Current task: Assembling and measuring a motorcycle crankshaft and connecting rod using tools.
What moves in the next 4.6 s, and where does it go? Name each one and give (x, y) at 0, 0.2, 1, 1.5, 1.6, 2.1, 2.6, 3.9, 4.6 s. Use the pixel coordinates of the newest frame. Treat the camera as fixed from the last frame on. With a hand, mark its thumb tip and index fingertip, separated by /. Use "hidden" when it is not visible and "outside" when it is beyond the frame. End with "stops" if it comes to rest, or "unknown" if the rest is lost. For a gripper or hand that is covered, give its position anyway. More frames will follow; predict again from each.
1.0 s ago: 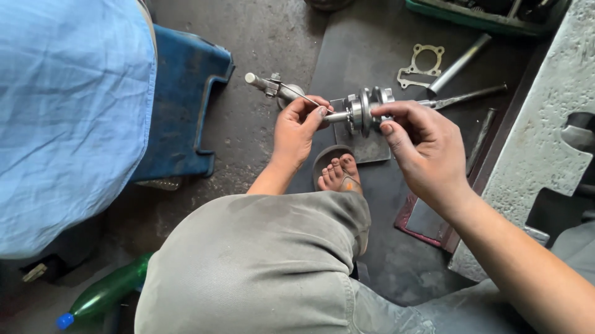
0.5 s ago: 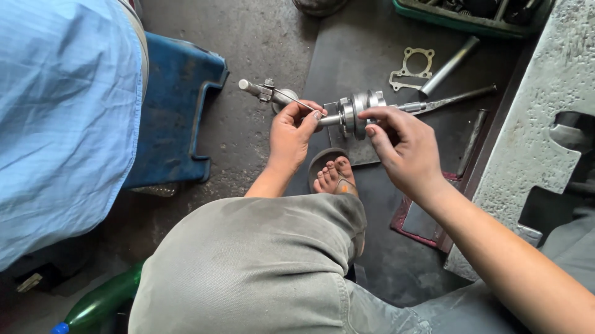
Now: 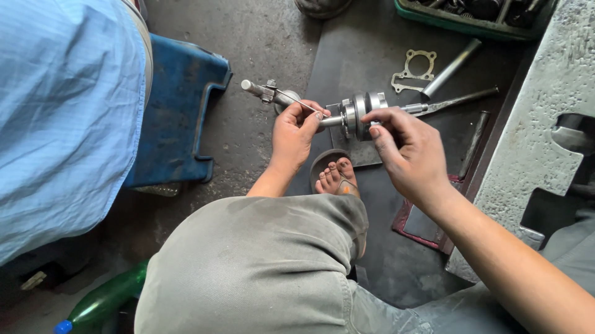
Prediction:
left hand: (319, 112)/(320, 109) (324, 110)/(329, 108) (326, 104)/(332, 109) (323, 103)/(332, 110) (323, 103)/(332, 110) (319, 107)/(324, 114) (319, 109)/(325, 114) (305, 109)/(314, 111) (299, 123)/(281, 93)
right hand: (372, 129)/(366, 119) (370, 129)/(365, 118) (371, 132)/(366, 121) (368, 126)/(362, 116) (369, 126)/(362, 116) (371, 126)/(365, 116) (372, 129)/(365, 119) (416, 106)/(411, 99) (423, 108)/(415, 125)

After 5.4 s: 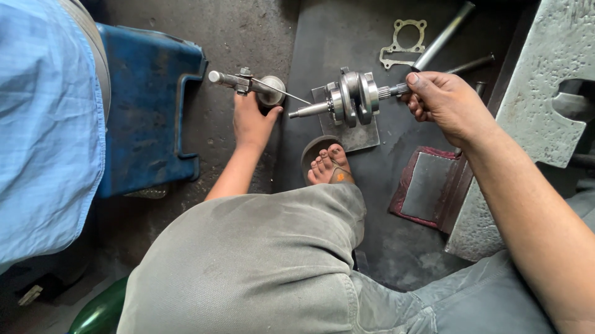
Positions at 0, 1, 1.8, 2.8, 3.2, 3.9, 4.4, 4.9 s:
metal gauge stand with pointer: (248, 84) (239, 82) (239, 80) (245, 81) (244, 78) (242, 72) stops
left hand: (280, 108)/(254, 84) (279, 105)/(293, 125) (264, 98)/(245, 91) (280, 103)/(260, 68) (280, 106)/(253, 74) (288, 99)/(300, 117) (285, 100)/(297, 121) (288, 100)/(292, 122)
right hand: (411, 75)/(405, 95) (408, 74)/(401, 88) (406, 75)/(402, 83) (411, 76)/(403, 79) (416, 67)/(407, 78) (422, 68)/(416, 69) (416, 79)/(413, 69) (413, 67)/(410, 86)

